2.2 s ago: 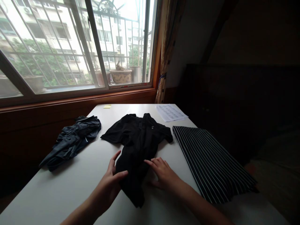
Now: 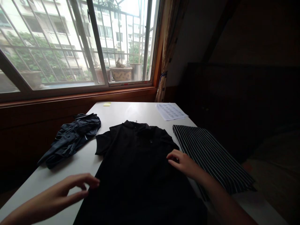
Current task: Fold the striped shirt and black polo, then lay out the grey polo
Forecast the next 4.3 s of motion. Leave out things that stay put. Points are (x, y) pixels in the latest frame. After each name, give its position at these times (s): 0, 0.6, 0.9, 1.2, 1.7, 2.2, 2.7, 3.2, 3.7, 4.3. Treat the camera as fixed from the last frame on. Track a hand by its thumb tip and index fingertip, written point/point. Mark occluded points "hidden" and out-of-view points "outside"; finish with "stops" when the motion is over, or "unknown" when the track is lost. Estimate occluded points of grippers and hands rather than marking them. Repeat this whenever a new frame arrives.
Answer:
black polo shirt: (141, 172) (139, 171) (139, 173) (139, 172) (139, 170) (136, 169) (136, 166) (134, 162) (136, 164) (135, 170)
right hand: (169, 161)/(167, 160) (169, 138)/(167, 136) (182, 132)/(182, 129) (183, 136)/(185, 131) (183, 138)/(183, 130) (149, 132)/(149, 128) (151, 128)/(153, 127) (148, 128)/(149, 124) (151, 142)/(149, 137) (152, 149)/(150, 144)

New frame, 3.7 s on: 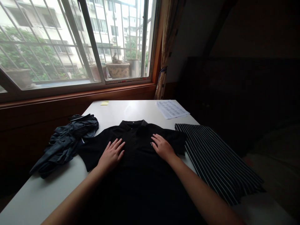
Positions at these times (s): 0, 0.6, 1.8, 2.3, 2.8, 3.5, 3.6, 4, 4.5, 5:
black polo shirt: (138, 167) (137, 175) (135, 188) (134, 186) (134, 190) (136, 191) stops
left hand: (123, 151)/(125, 143) (118, 171)/(120, 162) (129, 157)/(129, 158) (127, 155)/(130, 150) (128, 160)/(131, 162) (131, 172)/(131, 172) (131, 171)/(134, 170) (133, 170)/(137, 170) (135, 168)/(138, 168) (137, 167)/(138, 167)
right hand: (153, 143)/(151, 137) (155, 151)/(152, 145) (140, 158)/(139, 152) (147, 152)/(145, 143) (141, 160)/(139, 160) (142, 173)/(135, 168) (143, 171)/(138, 169) (144, 170)/(141, 170) (143, 168)/(140, 169) (142, 168)/(140, 167)

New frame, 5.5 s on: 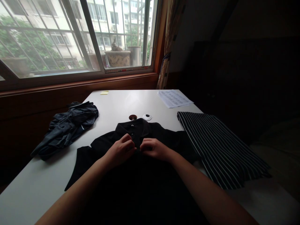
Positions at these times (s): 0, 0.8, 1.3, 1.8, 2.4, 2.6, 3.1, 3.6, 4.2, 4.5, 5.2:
left hand: (135, 149)/(134, 149) (141, 156)/(138, 156) (141, 155)/(138, 156) (141, 155)/(139, 156) (142, 156)/(138, 158) (142, 156)/(138, 158) (143, 156)/(141, 156) (140, 156)/(138, 156) (141, 157)/(136, 159) (140, 156)/(135, 159) (144, 151)/(140, 153)
right hand: (142, 153)/(141, 153) (144, 153)/(142, 152) (145, 153)/(144, 151) (144, 152)/(144, 151) (143, 152)/(143, 151) (143, 152)/(141, 149) (143, 152)/(143, 145) (144, 158)/(144, 152) (146, 157)/(146, 156) (144, 157)/(145, 150) (143, 154)/(143, 153)

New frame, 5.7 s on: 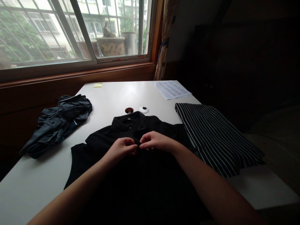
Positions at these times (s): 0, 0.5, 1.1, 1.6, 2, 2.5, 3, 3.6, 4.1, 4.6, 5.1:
left hand: (140, 146)/(136, 149) (139, 145)/(136, 147) (140, 144)/(138, 145) (139, 144)/(139, 144) (139, 144)/(137, 143) (138, 143)/(132, 140) (138, 144)/(134, 141) (139, 142)/(134, 140) (138, 142)/(133, 140) (137, 142)/(134, 141) (138, 143)/(138, 143)
right hand: (140, 148)/(141, 146) (141, 147)/(141, 145) (142, 144)/(142, 142) stops

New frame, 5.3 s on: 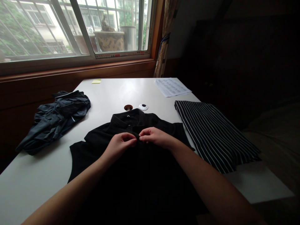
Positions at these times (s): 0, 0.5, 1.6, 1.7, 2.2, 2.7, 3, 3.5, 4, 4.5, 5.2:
left hand: (138, 140)/(138, 140) (138, 140)/(137, 141) (139, 143)/(136, 141) (139, 143)/(136, 141) (137, 143)/(130, 140) (138, 144)/(129, 141) (138, 142)/(127, 140) (137, 142)/(127, 141) (136, 141)/(126, 140) (137, 142)/(125, 141) (137, 142)/(129, 141)
right hand: (139, 139)/(139, 140) (139, 140)/(138, 141) (138, 141)/(140, 139) (138, 142)/(139, 138) (138, 145)/(131, 136) (142, 144)/(138, 142) (142, 141)/(140, 142) (140, 139)/(138, 141) (139, 141)/(138, 141) (140, 140)/(137, 142) (138, 141)/(139, 141)

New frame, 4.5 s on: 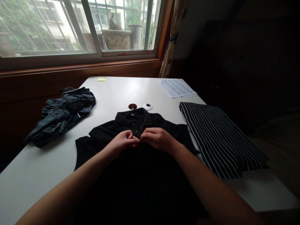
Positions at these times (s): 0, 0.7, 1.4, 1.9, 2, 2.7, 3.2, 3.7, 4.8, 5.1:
left hand: (141, 141)/(130, 139) (142, 141)/(133, 140) (142, 142)/(134, 140) (139, 142)/(130, 140) (139, 142)/(130, 140) (141, 138)/(134, 140) (141, 139)/(133, 139) (141, 140)/(131, 138) (139, 140)/(137, 134) (138, 142)/(138, 137)
right hand: (144, 140)/(141, 141) (143, 141)/(143, 140) (142, 139)/(142, 138) (142, 143)/(141, 138) (142, 142)/(141, 137) (142, 141)/(141, 137) (143, 142)/(141, 137) (142, 142)/(143, 136) (144, 136)/(144, 135) (147, 134)/(144, 125)

